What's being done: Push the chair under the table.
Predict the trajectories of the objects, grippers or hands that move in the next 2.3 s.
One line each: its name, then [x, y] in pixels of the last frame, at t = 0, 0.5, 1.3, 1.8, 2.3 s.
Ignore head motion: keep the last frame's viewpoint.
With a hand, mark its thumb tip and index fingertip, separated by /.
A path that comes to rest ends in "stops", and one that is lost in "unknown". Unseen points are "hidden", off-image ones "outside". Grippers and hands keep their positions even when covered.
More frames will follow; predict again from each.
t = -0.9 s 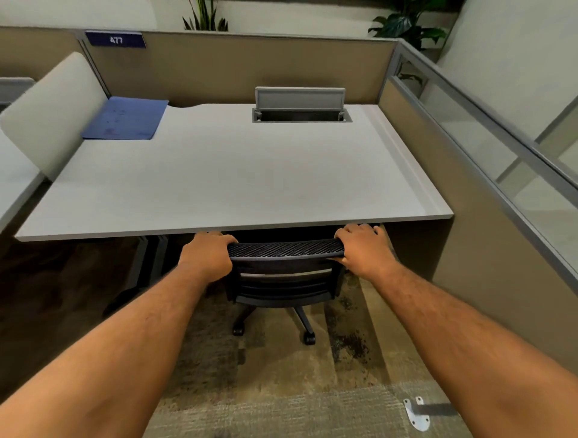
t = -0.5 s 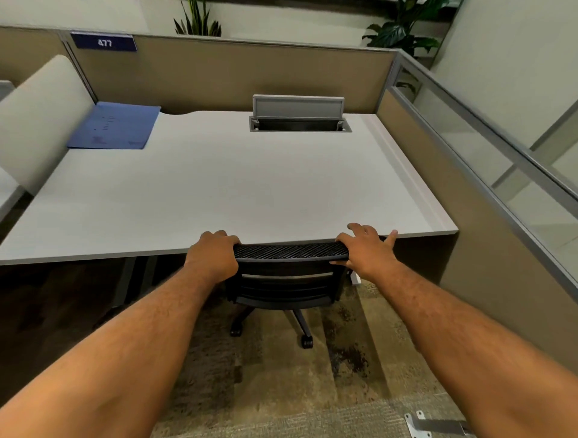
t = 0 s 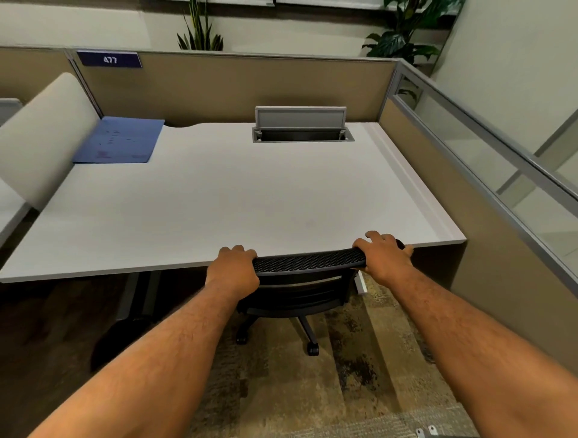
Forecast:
left hand: [247, 274]/[253, 257] [249, 284]/[250, 261] [245, 273]/[250, 257] [244, 281]/[248, 260] [248, 291]/[236, 271]
right hand: [361, 267]/[354, 247] [353, 275]/[351, 252] [356, 267]/[353, 247] [348, 277]/[351, 251] [337, 279]/[343, 256]

